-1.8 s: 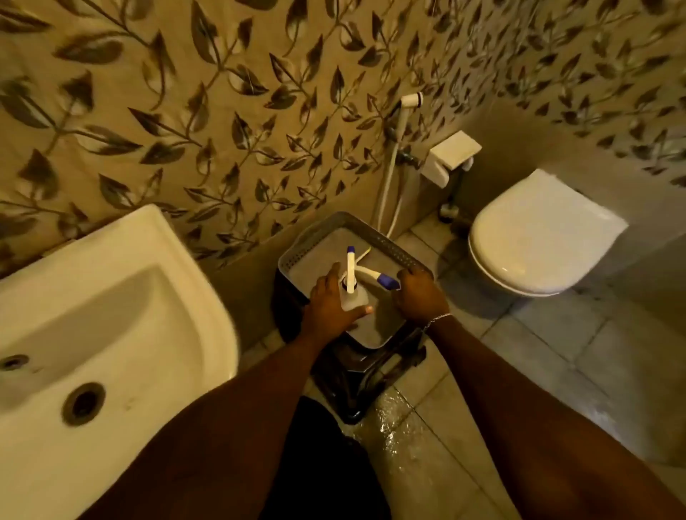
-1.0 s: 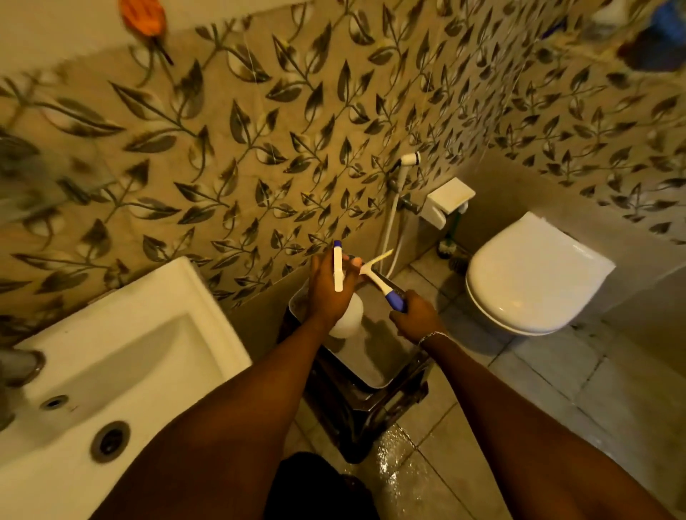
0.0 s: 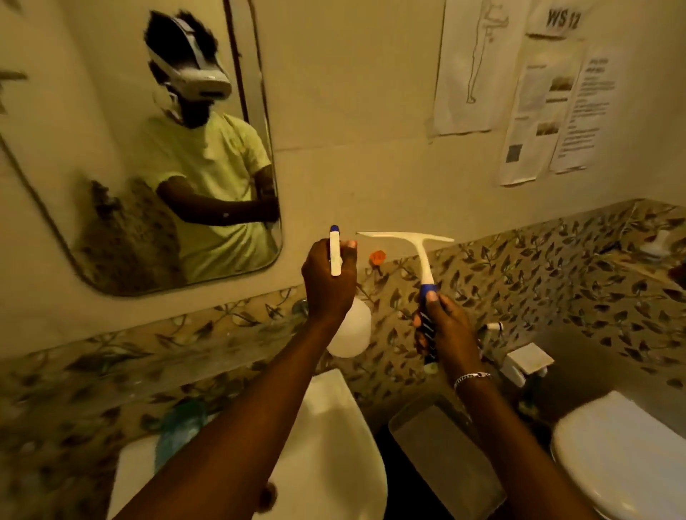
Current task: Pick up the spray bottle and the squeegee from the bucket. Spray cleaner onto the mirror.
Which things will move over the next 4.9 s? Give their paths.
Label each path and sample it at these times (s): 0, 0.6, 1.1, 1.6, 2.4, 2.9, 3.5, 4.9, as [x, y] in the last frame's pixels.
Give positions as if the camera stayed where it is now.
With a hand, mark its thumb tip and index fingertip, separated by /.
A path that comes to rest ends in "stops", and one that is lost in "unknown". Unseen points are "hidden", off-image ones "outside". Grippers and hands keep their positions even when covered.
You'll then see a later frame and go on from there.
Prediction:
white spray bottle with blue nozzle: [348, 317] [95, 201] [102, 195] [205, 191] [149, 236] [101, 269] [203, 248] [158, 337]
white squeegee with blue handle: [427, 277] [278, 186] [261, 165] [309, 162] [290, 175] [256, 187] [310, 180] [298, 207]
left hand: [349, 243]/[345, 248] [43, 45]/[65, 78] [64, 50]/[75, 66] [195, 72]/[194, 79] [128, 121]/[132, 135] [72, 161]/[73, 163] [200, 144]/[204, 157] [170, 250]/[171, 261]
right hand: [428, 293]/[414, 304] [277, 207]/[264, 224] [258, 187]/[242, 199] [307, 183]/[288, 190] [288, 192]/[270, 202] [254, 207]/[238, 219] [309, 200]/[289, 207] [298, 227]/[279, 234]

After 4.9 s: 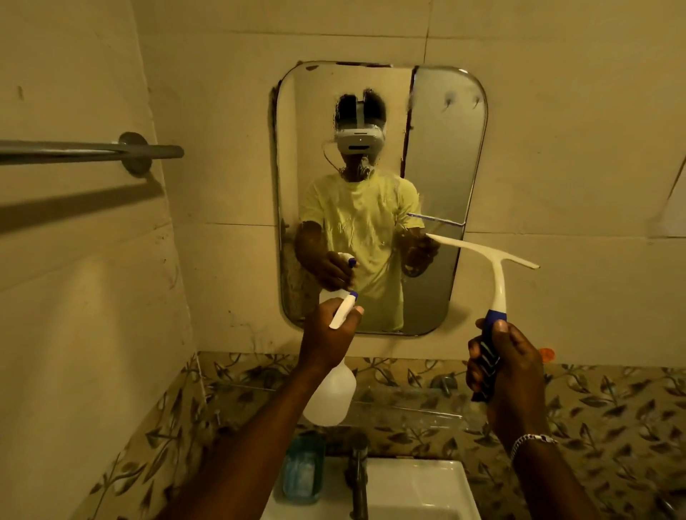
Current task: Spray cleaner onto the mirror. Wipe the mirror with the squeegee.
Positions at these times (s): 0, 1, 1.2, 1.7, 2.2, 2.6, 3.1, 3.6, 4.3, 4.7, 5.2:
white spray bottle with blue nozzle: [333, 381] [348, 381] [307, 371] [249, 353] [253, 339] [246, 354] [237, 370] [251, 360] [256, 357] [254, 364] [240, 374]
white squeegee with blue handle: [499, 300] [472, 253] [406, 182] [336, 102] [332, 129] [324, 266] [338, 379] [384, 155] [381, 234] [378, 349] [394, 331]
left hand: [358, 305]/[355, 314] [371, 306]/[368, 316] [326, 292]/[325, 304] [266, 274]/[266, 279] [272, 264]/[271, 271] [265, 279]/[263, 283] [260, 291]/[257, 295] [271, 283]/[270, 284] [275, 282]/[274, 284] [275, 289]/[271, 289] [260, 293]/[257, 297]
right hand: [497, 320]/[473, 321] [470, 276]/[448, 279] [405, 204]/[389, 211] [333, 114]/[332, 126] [329, 148]/[331, 154] [317, 291]/[311, 296] [381, 406]/[369, 418] [383, 175]/[373, 185] [380, 251]/[368, 261] [377, 367]/[367, 379] [391, 350]/[376, 365]

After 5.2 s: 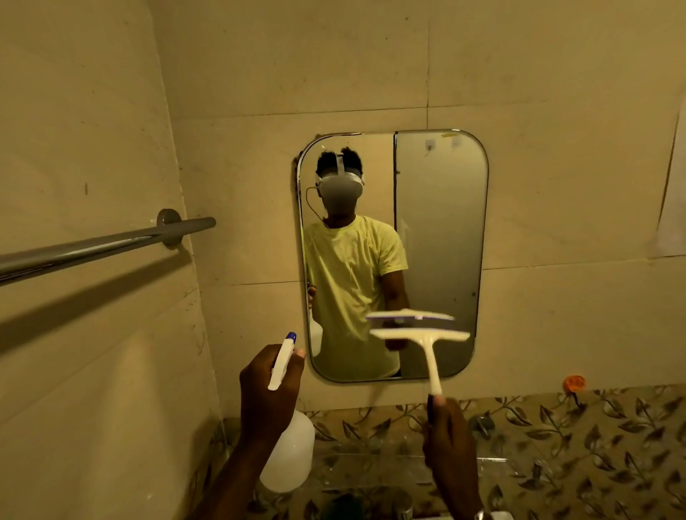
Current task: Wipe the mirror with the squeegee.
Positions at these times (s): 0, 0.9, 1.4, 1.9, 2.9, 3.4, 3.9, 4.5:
white spray bottle with blue nozzle: [290, 440] [320, 427] [350, 408] hidden hidden hidden [373, 466] [351, 453]
white squeegee with blue handle: [433, 375] [476, 291] [464, 433] hidden hidden hidden [470, 472] [492, 200]
left hand: [301, 351]/[297, 355] [329, 343]/[328, 347] [362, 323]/[362, 326] unknown
right hand: [435, 396]/[420, 413] [480, 308]/[467, 327] [466, 454]/[448, 464] unknown

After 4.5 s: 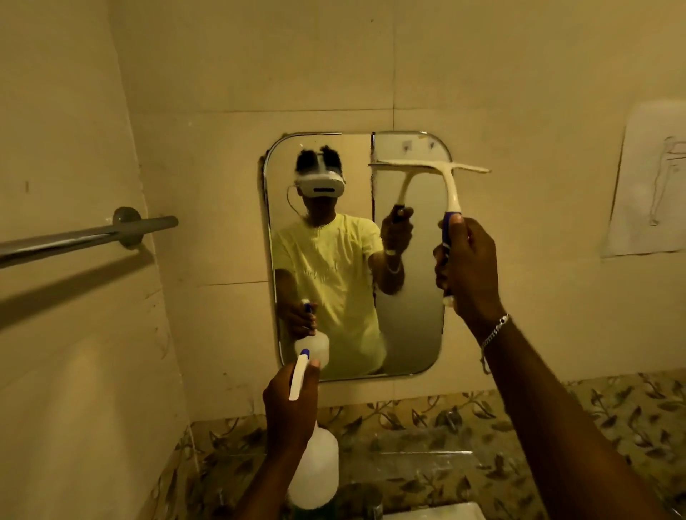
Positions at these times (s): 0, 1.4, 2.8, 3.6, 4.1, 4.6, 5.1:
white spray bottle with blue nozzle: [316, 452] [304, 463] [291, 452] [267, 451] [269, 452] [283, 463] [315, 460]
white squeegee with blue handle: [452, 202] [415, 336] [368, 431] [316, 172] [329, 381] [362, 417] [389, 398]
left hand: [316, 365]/[316, 371] [307, 370]/[306, 379] [293, 365]/[294, 372] [270, 362]/[270, 366] [269, 368]/[271, 372] [287, 376]/[288, 385] [319, 370]/[318, 376]
right hand: [454, 218]/[439, 232] [420, 357]/[404, 376] [374, 444]/[364, 448] [315, 189]/[313, 196] [327, 406]/[320, 409] [366, 443]/[351, 450] [396, 424]/[383, 433]

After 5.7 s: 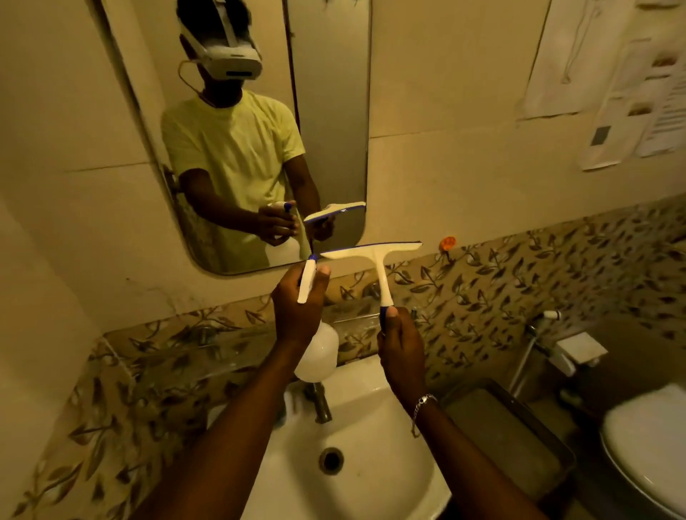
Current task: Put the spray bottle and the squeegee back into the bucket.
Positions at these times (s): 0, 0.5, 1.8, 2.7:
white spray bottle with blue nozzle: [318, 343] [441, 357] [523, 451] [520, 460]
white squeegee with blue handle: [384, 287] [490, 322] [519, 432] [518, 435]
left hand: [323, 267]/[322, 272] [467, 313]/[449, 309] [541, 443]/[510, 419] [535, 459]/[509, 426]
right hand: [391, 309]/[378, 321] [493, 342]/[484, 348] [533, 452]/[533, 442] [535, 457]/[534, 445]

